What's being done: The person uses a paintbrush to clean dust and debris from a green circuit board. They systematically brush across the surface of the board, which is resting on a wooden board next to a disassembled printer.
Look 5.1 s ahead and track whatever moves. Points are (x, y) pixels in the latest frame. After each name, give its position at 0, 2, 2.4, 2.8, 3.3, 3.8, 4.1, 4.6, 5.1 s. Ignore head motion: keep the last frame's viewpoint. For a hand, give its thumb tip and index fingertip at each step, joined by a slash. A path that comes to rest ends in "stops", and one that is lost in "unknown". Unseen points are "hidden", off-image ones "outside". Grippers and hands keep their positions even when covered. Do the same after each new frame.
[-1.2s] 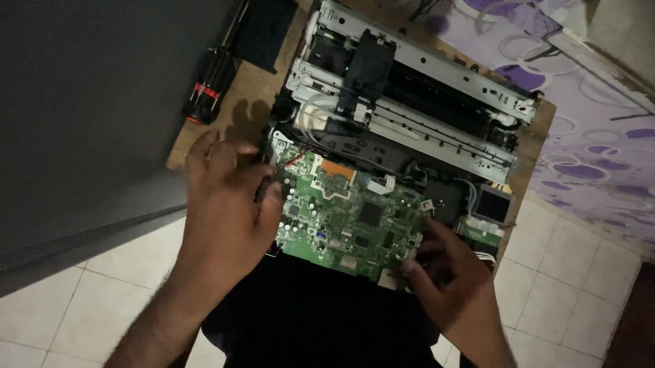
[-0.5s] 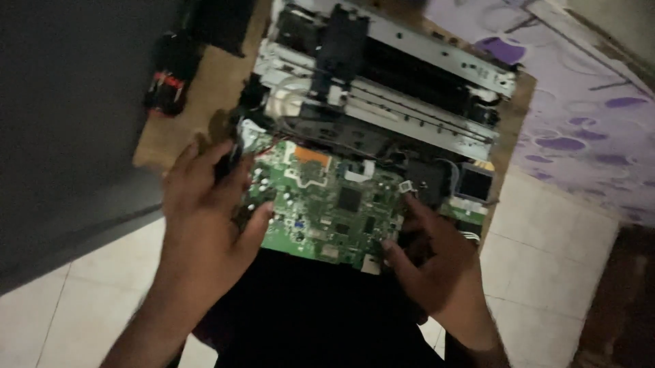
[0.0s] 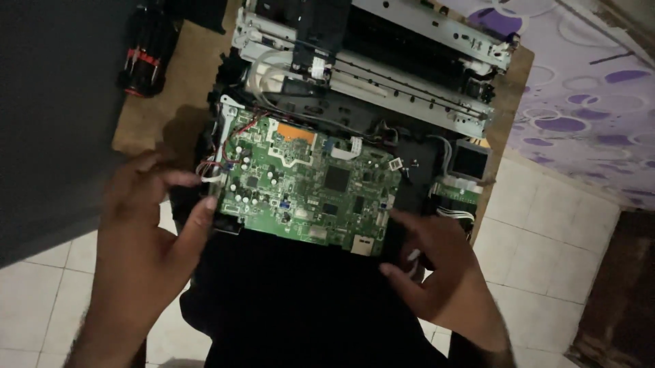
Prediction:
disassembled printer with green circuit board: (354, 123) (354, 123) (354, 123) (354, 123) (354, 123) (354, 123) (339, 127) (343, 127) (346, 129)
wooden paintbrush with red tip: hidden (488, 141) (491, 138) (613, 192) (326, 225) (637, 229) (525, 205) (507, 207) (527, 209)
right hand: (382, 273)/(389, 215) (474, 154)/(482, 146) (484, 162)/(483, 147) (579, 189)/(595, 182) (319, 225)/(328, 218) outside/(617, 203) (546, 189)/(522, 185) (534, 183)/(506, 192) (567, 185)/(528, 192)

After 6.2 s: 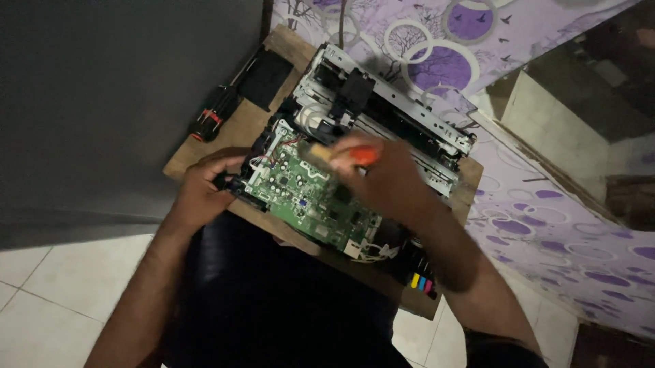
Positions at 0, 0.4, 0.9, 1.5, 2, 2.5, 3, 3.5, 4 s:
wooden paintbrush with red tip: (336, 154) (338, 149) (332, 143) (341, 162) (354, 141) (353, 191) (352, 190) (344, 191) (407, 209)
left hand: (247, 180)/(248, 151) (254, 182)/(249, 156) (248, 178)/(248, 154) (248, 183)/(246, 156) (247, 191)/(244, 160) (244, 185)/(248, 155) (237, 187)/(249, 159) (240, 184)/(248, 158) (290, 226)/(295, 218)
right hand: (340, 167)/(335, 162) (336, 165)/(335, 155) (333, 151)/(326, 152) (337, 162)/(328, 165) (351, 150)/(338, 146) (356, 194)/(339, 185) (344, 206)/(332, 183) (344, 207)/(337, 190) (393, 213)/(384, 198)

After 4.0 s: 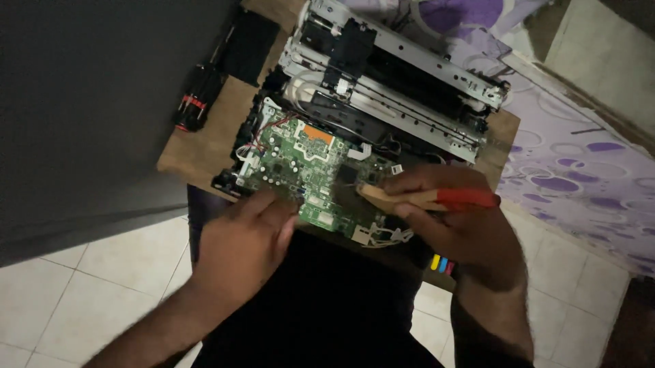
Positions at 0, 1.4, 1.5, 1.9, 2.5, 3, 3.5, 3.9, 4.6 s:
disassembled printer with green circuit board: (362, 135) (362, 135) (362, 135) (362, 135) (355, 141) (357, 139) (353, 137) (347, 130) (353, 134)
wooden paintbrush with red tip: (411, 198) (394, 191) (396, 191) (353, 203) (281, 192) (245, 184) (266, 204) (337, 145) (340, 153)
left hand: (287, 220)/(291, 210) (287, 209)/(292, 197) (264, 197)/(265, 186) (241, 198)/(213, 154) (224, 169)/(215, 143) (222, 171)/(226, 135) (227, 173)/(233, 128) stops
right hand: (395, 205)/(383, 186) (380, 202)/(369, 186) (383, 201)/(370, 184) (344, 215)/(340, 201) (269, 211)/(273, 200) (239, 206)/(248, 186) (257, 214)/(262, 203) (317, 163)/(312, 144) (315, 160)/(321, 166)

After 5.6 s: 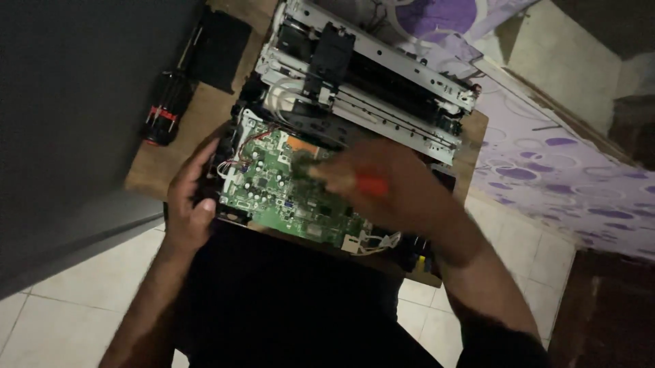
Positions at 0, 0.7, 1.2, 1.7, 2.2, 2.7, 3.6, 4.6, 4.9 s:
disassembled printer with green circuit board: (346, 141) (353, 148) (352, 145) (359, 148) (361, 156) (347, 171) (358, 183) stops
wooden paintbrush with red tip: (338, 177) (361, 218) (370, 231) (414, 219) (519, 256) (477, 291) (367, 231) (398, 259) (393, 255)
left hand: (211, 198)/(218, 140) (212, 201)/(218, 142) (208, 202)/(220, 141) (206, 206)/(225, 141) (199, 211)/(217, 148) (198, 217)/(222, 151) (202, 215)/(221, 156) stops
right hand: (333, 187)/(315, 171) (360, 228)/(347, 206) (360, 245)/(348, 223) (392, 224)/(390, 209) (503, 248)/(494, 235) (452, 281)/(451, 263) (353, 248)/(355, 233) (380, 283)/(393, 256) (379, 267)/(381, 251)

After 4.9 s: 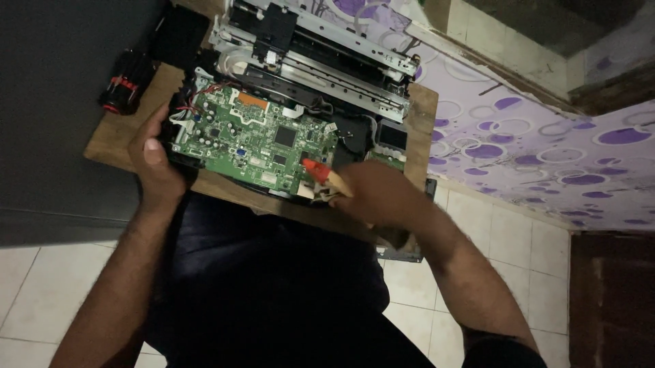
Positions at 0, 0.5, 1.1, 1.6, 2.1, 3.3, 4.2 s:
disassembled printer with green circuit board: (298, 97) (298, 97) (294, 99) (287, 94) stops
wooden paintbrush with red tip: (348, 191) (358, 150) (396, 149) (330, 150) (328, 152) (249, 102) (263, 164)
right hand: (334, 202)/(338, 193) (342, 160)/(348, 152) (383, 144)/(357, 126) (305, 153)/(318, 145) (310, 164)/(317, 147) (234, 110)/(245, 98) (249, 180)/(254, 158)

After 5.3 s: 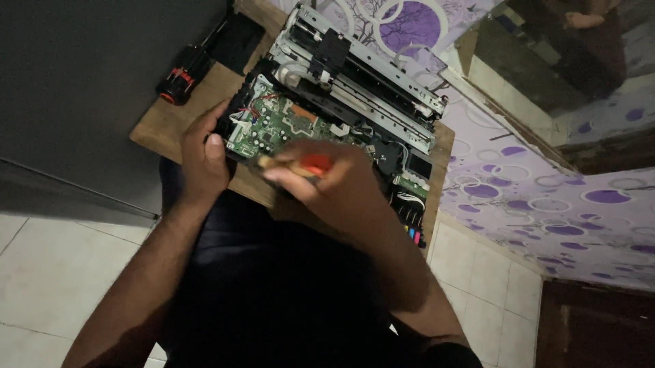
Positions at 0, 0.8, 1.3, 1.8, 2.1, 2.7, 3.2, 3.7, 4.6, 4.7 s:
disassembled printer with green circuit board: (343, 119) (345, 116) (347, 116) (345, 107) (342, 104) (343, 103) (345, 108) (346, 102) (342, 95) (343, 96)
wooden paintbrush with red tip: (290, 167) (357, 177) (365, 182) (339, 111) (325, 122) (338, 114) (363, 155) (380, 163) (400, 183) (392, 164)
left hand: (214, 135)/(230, 101) (216, 132)/(232, 98) (214, 135)/(231, 100) (219, 135)/(232, 100) (221, 135)/(232, 95) (220, 134)/(232, 95) (222, 136)/(234, 97) (224, 137)/(235, 98) (222, 124)/(232, 96) (220, 124)/(232, 98)
right hand: (267, 179)/(275, 165) (337, 188)/(339, 173) (347, 191)/(340, 187) (317, 121)/(316, 125) (306, 120)/(314, 132) (322, 121)/(317, 121) (347, 165)/(335, 148) (370, 183)/(363, 154) (373, 181)/(369, 170) (373, 165)/(373, 135)

